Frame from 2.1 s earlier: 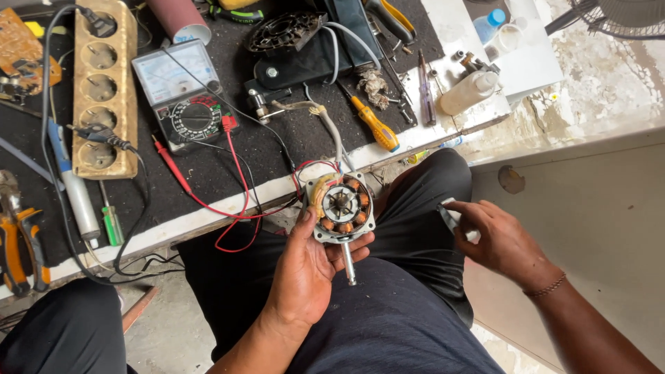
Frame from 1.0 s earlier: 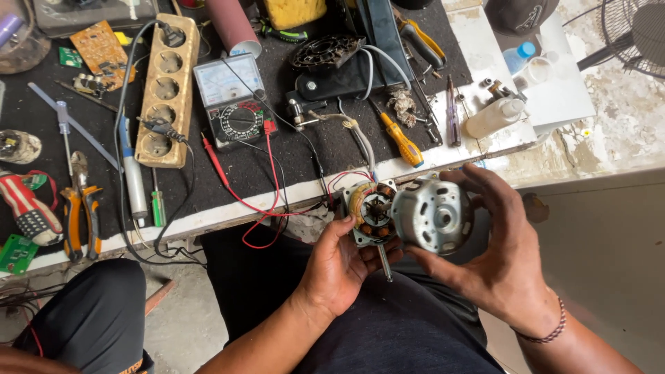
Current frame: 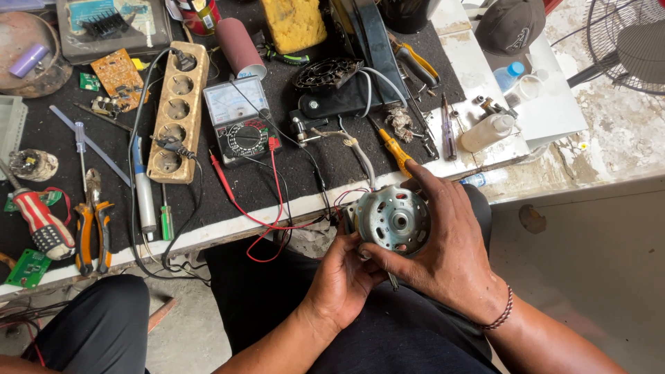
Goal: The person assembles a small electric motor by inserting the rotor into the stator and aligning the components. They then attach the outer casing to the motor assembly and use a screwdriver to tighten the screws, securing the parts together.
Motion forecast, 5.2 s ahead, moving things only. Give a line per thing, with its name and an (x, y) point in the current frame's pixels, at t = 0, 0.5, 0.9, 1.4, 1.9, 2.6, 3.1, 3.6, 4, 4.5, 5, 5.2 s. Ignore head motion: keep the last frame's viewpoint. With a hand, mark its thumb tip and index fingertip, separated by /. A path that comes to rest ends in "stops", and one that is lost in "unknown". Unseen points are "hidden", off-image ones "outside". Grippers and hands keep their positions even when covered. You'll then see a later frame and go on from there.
silver perforated motor end cover: (395, 220) (390, 223) (389, 229) (385, 235) (380, 235) (382, 238) (386, 238) (384, 236) (383, 236) (385, 234) (391, 244) (384, 237)
left hand: (359, 233)/(369, 228) (357, 238)/(370, 233) (350, 225)/(377, 216) (353, 230)/(366, 212) (354, 236)/(369, 215) (356, 235)/(369, 216) (357, 236)/(369, 218) (354, 231)/(370, 211) (355, 232)/(365, 216) (355, 230)/(363, 214) (357, 232)/(365, 217) (351, 227)/(368, 214)
right hand: (367, 251)/(410, 164) (366, 254)/(405, 173) (367, 261)/(404, 180) (364, 262)/(403, 195) (355, 272)/(379, 198) (356, 272)/(389, 207) (377, 267)/(393, 193) (370, 239)/(369, 212) (367, 233)/(364, 209) (368, 230)/(364, 210) (394, 254)/(391, 181) (370, 271)/(385, 196)

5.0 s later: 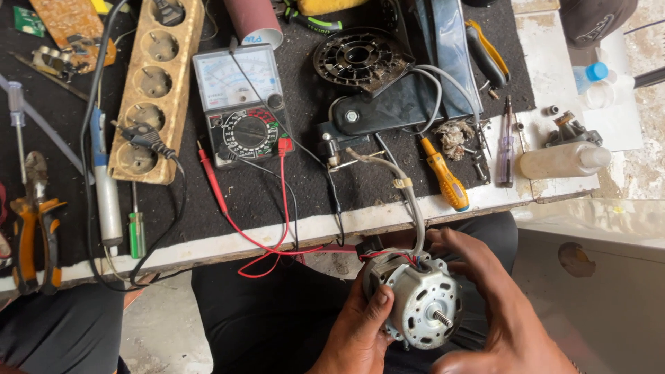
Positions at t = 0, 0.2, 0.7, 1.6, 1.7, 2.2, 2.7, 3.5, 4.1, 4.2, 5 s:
electric motor body with copper windings: (387, 274) (386, 269) (386, 271) (387, 278) (386, 277) (387, 274) (393, 262) (395, 257) (397, 246) (396, 247) (399, 259)
silver perforated motor end cover: (425, 305) (422, 303) (420, 302) (428, 291) (426, 292) (421, 292) (422, 294) (420, 290) (418, 282) (418, 282) (423, 291)
left hand: (387, 289)/(391, 253) (378, 280)/(397, 253) (373, 279)/(394, 255) (385, 283)/(398, 264) (381, 283)/(393, 258) (412, 304)/(400, 260) (374, 268)/(399, 254) (376, 265)/(399, 244) (378, 262)/(396, 247) (378, 260)/(398, 241) (385, 258)/(409, 242)
right hand: (449, 363)/(443, 230) (401, 353)/(434, 255) (391, 331)/(427, 254) (423, 344)/(434, 244) (421, 344)/(435, 246) (412, 345)/(441, 242) (388, 344)/(450, 263) (413, 345)/(435, 238) (410, 317)/(414, 245) (406, 314)/(412, 243) (394, 328)/(431, 253)

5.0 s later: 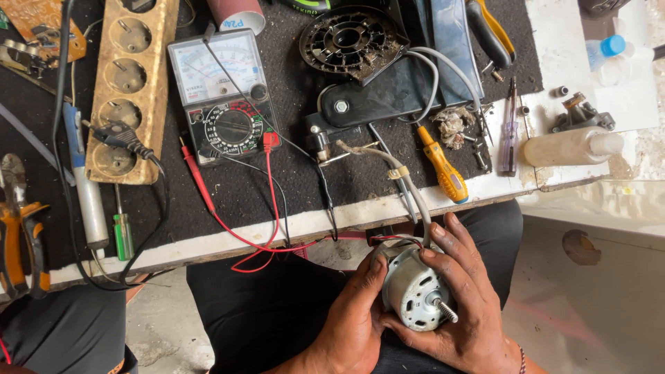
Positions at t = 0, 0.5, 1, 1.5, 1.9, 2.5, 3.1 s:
left hand: (380, 258)/(406, 239) (384, 262)/(407, 239) (379, 259)/(401, 241) (408, 302)/(405, 252) (421, 316)/(406, 250) stops
right hand: (389, 330)/(426, 254) (397, 329)/(427, 250) (393, 321)/(425, 249) (394, 326)/(425, 251) (459, 328)/(455, 223) (437, 282)/(412, 232) (436, 281)/(414, 230)

